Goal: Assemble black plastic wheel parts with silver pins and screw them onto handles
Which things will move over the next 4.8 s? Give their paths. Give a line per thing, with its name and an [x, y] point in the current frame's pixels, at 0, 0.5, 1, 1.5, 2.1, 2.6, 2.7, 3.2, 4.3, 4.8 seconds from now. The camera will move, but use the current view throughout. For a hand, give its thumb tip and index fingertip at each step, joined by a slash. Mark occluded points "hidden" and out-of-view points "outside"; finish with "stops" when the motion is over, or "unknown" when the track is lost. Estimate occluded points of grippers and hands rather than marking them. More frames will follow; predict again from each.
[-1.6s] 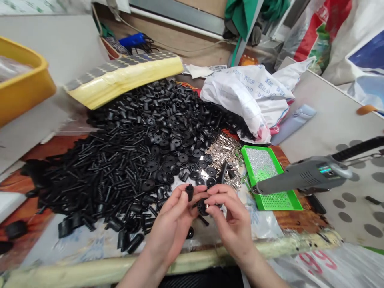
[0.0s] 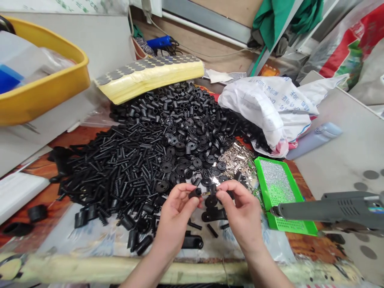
black plastic socket piece: [196, 193] [195, 195] [194, 197] [194, 196] [194, 200] [195, 201] [195, 202] [194, 202] [198, 207] [198, 207]
black plastic wheel disc: [213, 190] [206, 193] [202, 194] [201, 194] [201, 200] [202, 201] [203, 201] [203, 202] [206, 208] [206, 207]
left hand: [201, 196]/[195, 190] [198, 198]/[194, 192] [199, 200]/[195, 196] [197, 201]/[196, 195] [196, 203]/[199, 197] [197, 205]/[199, 199] [198, 206]/[199, 199] [198, 205]/[200, 200] [200, 209]/[202, 206] [202, 210]/[203, 205]
right hand: [219, 190]/[217, 193] [213, 190]/[212, 195] [207, 191]/[205, 194] [203, 200]/[202, 186] [203, 205]/[197, 196] [203, 205]/[198, 196] [203, 205]/[199, 196] [203, 208]/[200, 197] [207, 212]/[203, 203] [205, 212]/[204, 202]

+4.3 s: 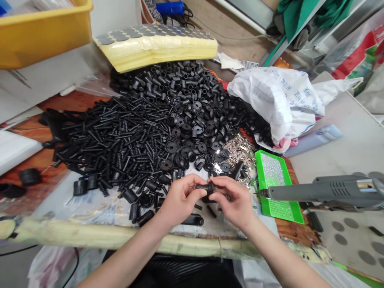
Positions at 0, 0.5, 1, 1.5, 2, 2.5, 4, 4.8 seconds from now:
black plastic socket piece: [202, 187] [203, 187] [200, 178] [199, 181] [199, 183] [200, 185] [202, 185] [204, 177]
black plastic wheel disc: [211, 189] [211, 188] [208, 179] [208, 182] [207, 183] [209, 184] [210, 186] [210, 179]
left hand: [205, 190]/[207, 187] [207, 190]/[208, 186] [206, 182]/[204, 176] [203, 184]/[203, 178] [202, 187]/[204, 182] [204, 189]/[204, 185] [205, 187]/[205, 185] [211, 179]/[205, 177]
right hand: [211, 193]/[209, 184] [209, 193]/[209, 183] [215, 179]/[213, 177] [212, 183]/[206, 174] [200, 192]/[205, 180] [201, 196]/[206, 182] [202, 195]/[207, 184] [202, 188]/[206, 172]

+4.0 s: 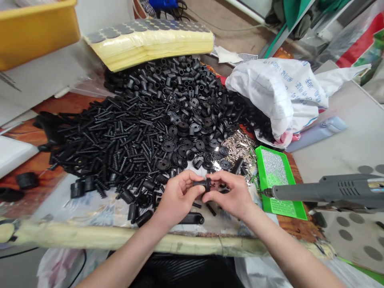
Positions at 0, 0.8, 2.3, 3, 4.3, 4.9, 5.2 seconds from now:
black plastic socket piece: [200, 184] [201, 176] [198, 175] [198, 176] [196, 181] [192, 172] [190, 175]
black plastic wheel disc: [208, 185] [207, 178] [206, 176] [209, 178] [204, 181] [199, 173] [197, 177]
left hand: [203, 187]/[203, 185] [207, 178]/[202, 176] [205, 174]/[201, 175] [203, 179]/[203, 176] [200, 185]/[200, 178] [197, 168]/[188, 174] [195, 172]/[189, 176]
right hand: [199, 195]/[205, 183] [200, 188]/[203, 170] [211, 180]/[203, 168] [208, 190]/[208, 167] [201, 184]/[198, 180] [205, 181]/[197, 162] [197, 182]/[192, 169]

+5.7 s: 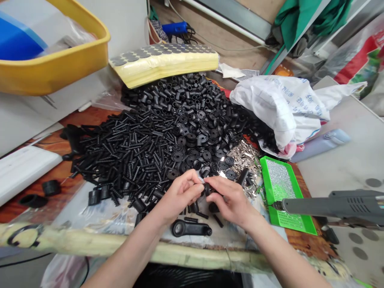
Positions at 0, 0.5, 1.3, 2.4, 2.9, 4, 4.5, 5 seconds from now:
left hand: [206, 184]/[199, 188] [203, 177]/[201, 185] [205, 188]/[201, 187] [202, 193]/[206, 194] [208, 190]/[204, 186] [205, 190]/[204, 188] [205, 189]/[203, 187] [204, 189]/[204, 190]

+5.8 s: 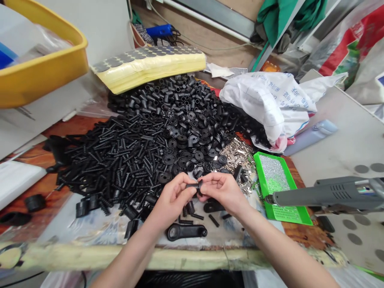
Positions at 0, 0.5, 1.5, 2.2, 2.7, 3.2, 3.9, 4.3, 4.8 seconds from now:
black plastic socket piece: [192, 186] [190, 183] [183, 182] [182, 184] [190, 181] [188, 183] [191, 186] [190, 184] [185, 186]
black plastic wheel disc: [200, 188] [194, 185] [190, 182] [190, 183] [195, 184] [196, 181] [198, 187] [197, 185] [192, 189]
left hand: [197, 186]/[195, 188] [190, 177]/[188, 185] [197, 190]/[195, 175] [195, 193]/[194, 177] [192, 181]/[191, 178] [191, 185]/[191, 181] [193, 186]/[195, 186] [196, 186]/[192, 183] [196, 183]/[187, 186]
right hand: [197, 189]/[198, 182] [198, 182]/[194, 181] [196, 185]/[192, 184] [197, 183]/[195, 191] [200, 184]/[199, 180] [189, 190]/[192, 176] [197, 193]/[189, 175] [195, 193]/[190, 174] [193, 195]/[183, 179]

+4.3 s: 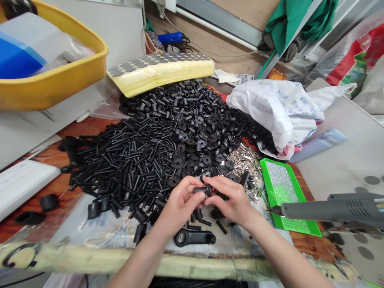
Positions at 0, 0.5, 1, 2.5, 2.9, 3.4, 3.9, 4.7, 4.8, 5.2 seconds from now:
black plastic wheel disc: [208, 191] [202, 195] [207, 192] [207, 194] [207, 194] [205, 192] [205, 192] [202, 189] [203, 187] [203, 184]
left hand: [206, 192]/[201, 189] [206, 189]/[196, 191] [205, 189]/[203, 187] [202, 192]/[202, 195] [205, 192]/[202, 194] [203, 186]/[199, 190] [203, 188]/[200, 189] [206, 194]/[203, 180] [205, 192]/[202, 180] [209, 197]/[200, 179]
right hand: [205, 199]/[200, 180] [202, 201]/[193, 185] [204, 204]/[202, 178] [205, 199]/[200, 187] [203, 199]/[198, 184] [212, 191]/[208, 189] [206, 191]/[210, 194] [208, 189]/[206, 191] stops

